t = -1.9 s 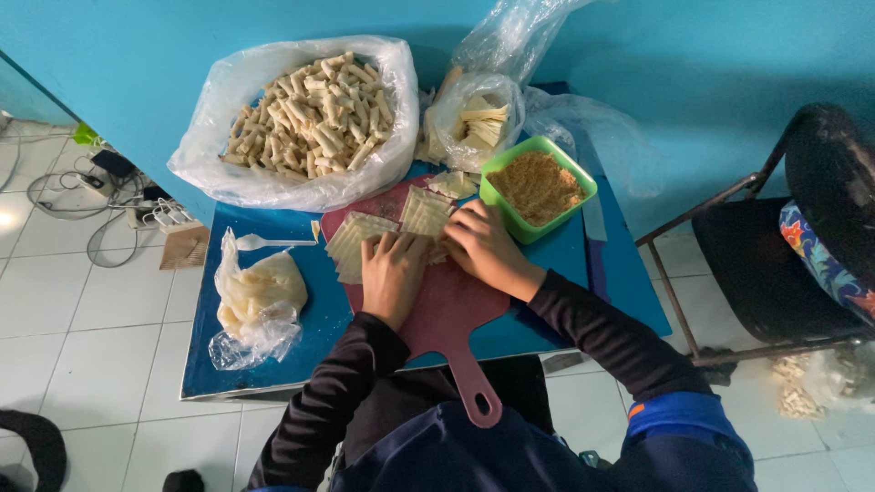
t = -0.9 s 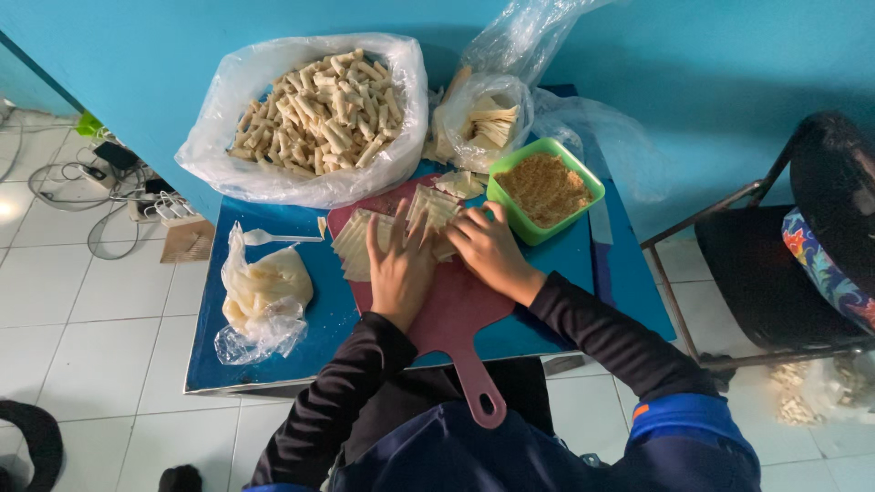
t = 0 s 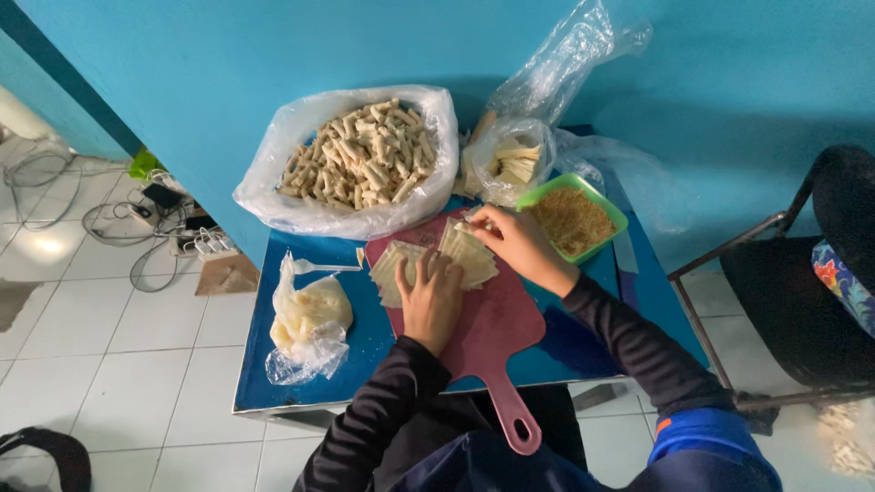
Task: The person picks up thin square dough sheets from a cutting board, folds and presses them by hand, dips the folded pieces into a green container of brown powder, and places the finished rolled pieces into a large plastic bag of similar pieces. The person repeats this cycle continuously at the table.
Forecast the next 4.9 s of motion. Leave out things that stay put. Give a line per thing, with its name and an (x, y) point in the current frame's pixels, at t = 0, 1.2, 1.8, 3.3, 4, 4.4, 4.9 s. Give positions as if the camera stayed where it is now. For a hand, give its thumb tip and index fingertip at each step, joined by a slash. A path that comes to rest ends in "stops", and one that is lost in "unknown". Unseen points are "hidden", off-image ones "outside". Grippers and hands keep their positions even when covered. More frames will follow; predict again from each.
thin square dough wrapper: (468, 219) (401, 184) hidden hidden hidden hidden hidden
left hand: (455, 284)/(459, 267) (455, 284)/(458, 270) (448, 282)/(451, 260) (460, 281)/(437, 273) (449, 278)/(437, 274) (456, 274)/(447, 269) (452, 282)/(441, 268)
right hand: (479, 233)/(479, 224) (405, 197)/(401, 184) (569, 207)/(562, 210) (470, 276)/(469, 266) (474, 273)/(471, 264) (478, 273)/(473, 264) (483, 264)/(490, 258)

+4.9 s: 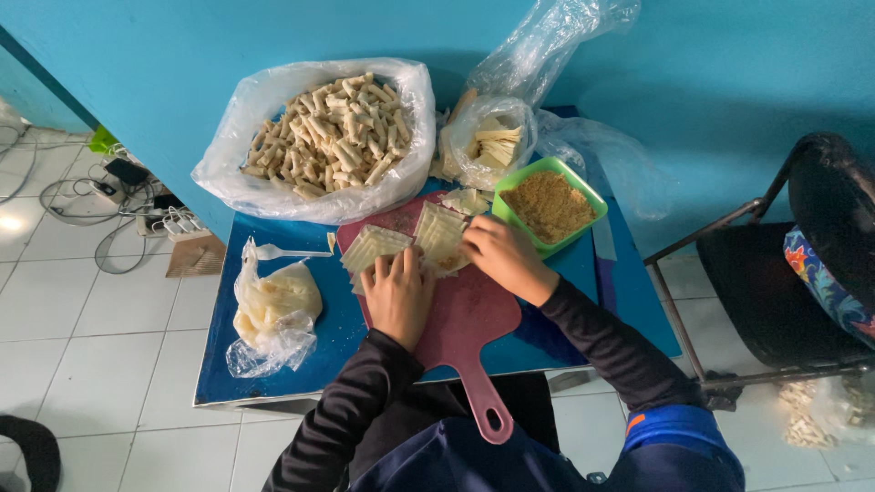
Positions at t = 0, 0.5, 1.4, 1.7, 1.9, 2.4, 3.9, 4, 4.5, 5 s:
left hand: (430, 268)/(419, 254) (423, 264)/(415, 256) (445, 263)/(441, 244) (437, 268)/(433, 246) (439, 261)/(434, 249) (434, 263)/(434, 252) (434, 270)/(433, 258) (432, 278)/(435, 261) (438, 265)/(440, 254) (437, 253)/(433, 252)
right hand: (462, 249)/(469, 243) (468, 257)/(475, 250) (458, 255)/(458, 239) (455, 255)/(457, 241) (456, 254)/(457, 241) (455, 255)/(456, 244) (453, 265)/(454, 255) (456, 262)/(455, 254) (456, 272)/(449, 254) (450, 264)/(449, 253)

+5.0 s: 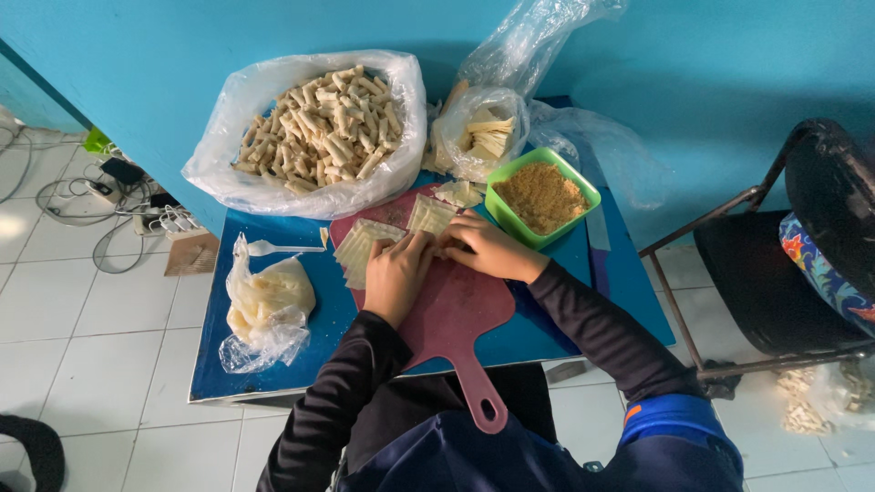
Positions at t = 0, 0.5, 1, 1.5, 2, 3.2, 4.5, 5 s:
left hand: (431, 247)/(427, 245) (430, 257)/(423, 241) (428, 260)/(429, 244) (429, 260)/(439, 240) (430, 259)/(434, 241) (435, 272)/(448, 246) (437, 255)/(434, 246) (435, 244)/(430, 237)
right hand: (444, 257)/(444, 247) (441, 247)/(441, 240) (441, 243)/(439, 239) (442, 241)/(440, 237) (440, 240)/(439, 236) (440, 237)/(440, 235) (451, 253)/(453, 242) (454, 242)/(448, 231)

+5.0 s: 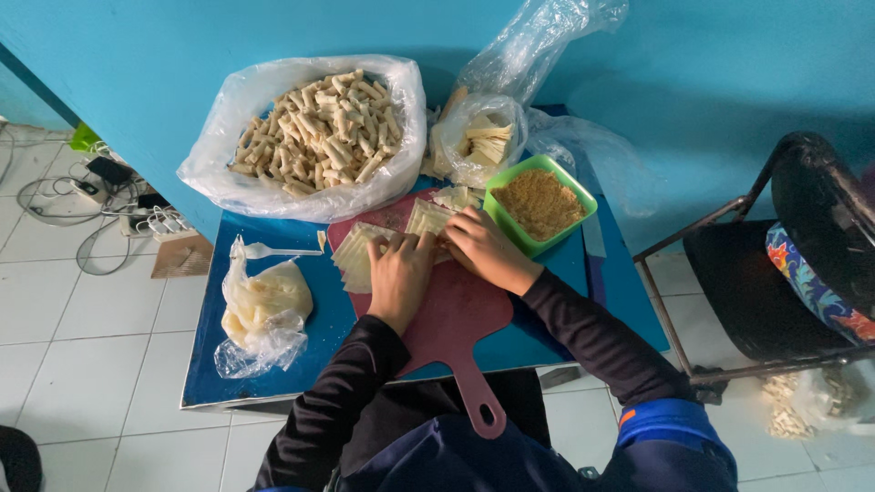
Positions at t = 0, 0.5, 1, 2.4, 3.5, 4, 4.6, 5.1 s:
thin square dough wrapper: (439, 245) (440, 244) (436, 238) (445, 205) (430, 197) hidden hidden hidden
left hand: (432, 249)/(427, 242) (429, 255)/(430, 249) (425, 248)/(426, 240) (415, 250)/(429, 204) (420, 252)/(422, 217) (433, 262)/(436, 249) (413, 255)/(406, 243) (420, 253)/(407, 245)
right hand: (450, 247)/(445, 236) (448, 252)/(445, 239) (447, 244)/(444, 231) (447, 218)/(442, 203) (431, 189)/(427, 181) (527, 188)/(522, 183) (524, 206)/(524, 201) (475, 214)/(481, 214)

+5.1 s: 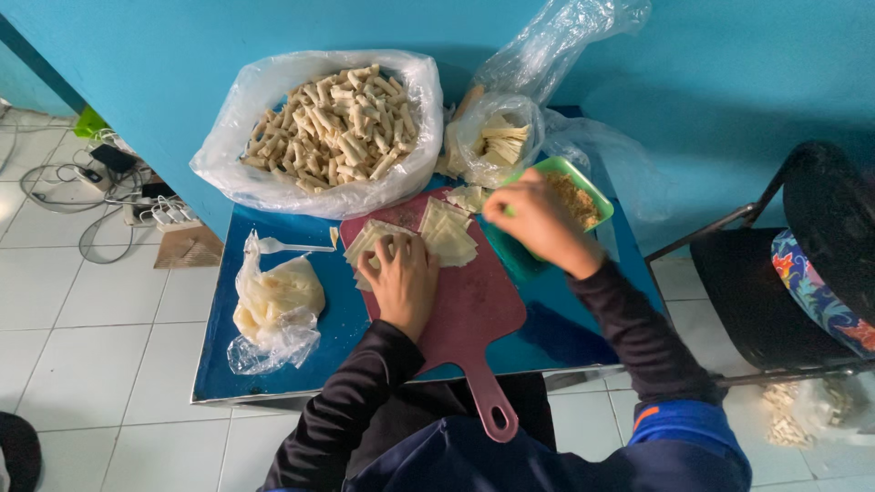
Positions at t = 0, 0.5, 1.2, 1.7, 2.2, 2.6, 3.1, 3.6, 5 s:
left hand: (430, 252)/(417, 244) (438, 252)/(421, 244) (435, 255)/(423, 246) (434, 250)/(429, 240) (442, 247)/(437, 241) (447, 252)/(445, 246) (454, 254)/(449, 249) (449, 253)/(443, 237) (440, 250)/(434, 245)
right hand: (487, 215)/(493, 215) (452, 251)/(449, 241) (458, 252)/(456, 244) (449, 253)/(452, 246) (473, 244)/(477, 240) (472, 251)/(480, 244) (472, 245)/(480, 240) (455, 247)/(457, 242) (457, 256)/(452, 248)

